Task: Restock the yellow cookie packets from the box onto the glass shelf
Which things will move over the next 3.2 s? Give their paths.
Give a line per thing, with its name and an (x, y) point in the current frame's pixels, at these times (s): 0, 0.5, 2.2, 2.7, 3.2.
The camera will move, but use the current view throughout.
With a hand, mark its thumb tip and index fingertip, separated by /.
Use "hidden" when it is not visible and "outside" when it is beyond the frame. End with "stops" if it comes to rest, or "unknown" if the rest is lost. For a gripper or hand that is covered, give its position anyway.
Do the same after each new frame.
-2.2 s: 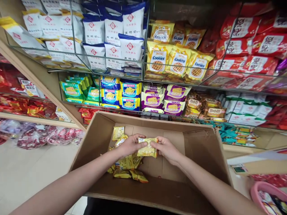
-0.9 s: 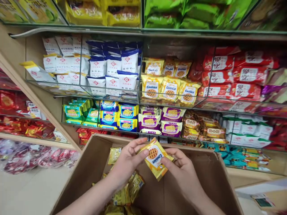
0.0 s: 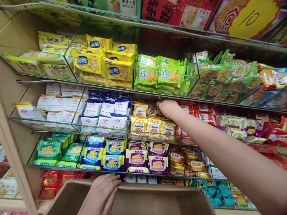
yellow cookie packet: hidden hidden outside outside (121, 213)
left hand: (116, 191)/(123, 182) (115, 191)/(122, 183) outside unknown
right hand: (161, 108)/(159, 108) (156, 112)/(157, 106) (160, 115)/(161, 110) (156, 115)/(158, 110) (160, 109)/(161, 107)

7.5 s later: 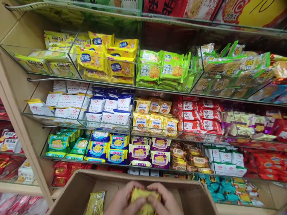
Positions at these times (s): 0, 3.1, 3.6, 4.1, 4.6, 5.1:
yellow cookie packet: hidden hidden hidden outside (160, 198) (182, 144)

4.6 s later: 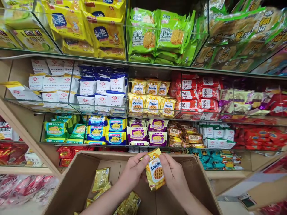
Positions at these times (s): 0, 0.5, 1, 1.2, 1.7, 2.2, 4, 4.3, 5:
yellow cookie packet: (155, 170) (176, 121) hidden hidden hidden hidden hidden hidden hidden
yellow cookie packet: hidden hidden hidden hidden hidden hidden hidden (131, 164) (147, 151)
left hand: (153, 156)/(156, 157) (129, 158)/(132, 147) (98, 149)/(99, 143) (98, 149)/(100, 147) (98, 150)/(99, 148) (98, 151)/(99, 149) (97, 152)/(98, 149) unknown
right hand: (161, 157)/(158, 165) (179, 129)/(177, 120) (167, 82)/(165, 78) (165, 84)/(163, 83) (163, 88)/(161, 83) (159, 86)/(159, 83) unknown

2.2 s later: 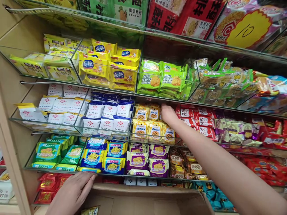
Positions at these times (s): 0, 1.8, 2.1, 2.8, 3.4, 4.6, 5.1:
yellow cookie packet: hidden hidden (136, 205) (156, 188) (156, 187) hidden hidden

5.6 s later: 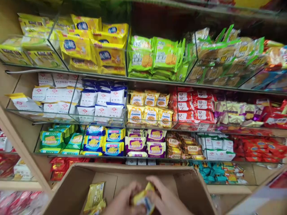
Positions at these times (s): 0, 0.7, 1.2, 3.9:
yellow cookie packet: (144, 200) (150, 178) (159, 96) hidden
right hand: (149, 193)/(146, 182) (155, 169)/(153, 161) (165, 96)/(162, 93) (152, 164)/(148, 175)

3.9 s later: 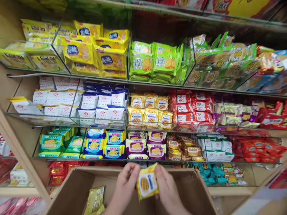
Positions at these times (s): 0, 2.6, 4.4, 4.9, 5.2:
left hand: (142, 168)/(140, 172) (132, 181)/(135, 178) unknown
right hand: (154, 167)/(150, 179) (141, 177)/(141, 167) (153, 106)/(157, 101) (158, 113)/(158, 104) (152, 180)/(146, 181)

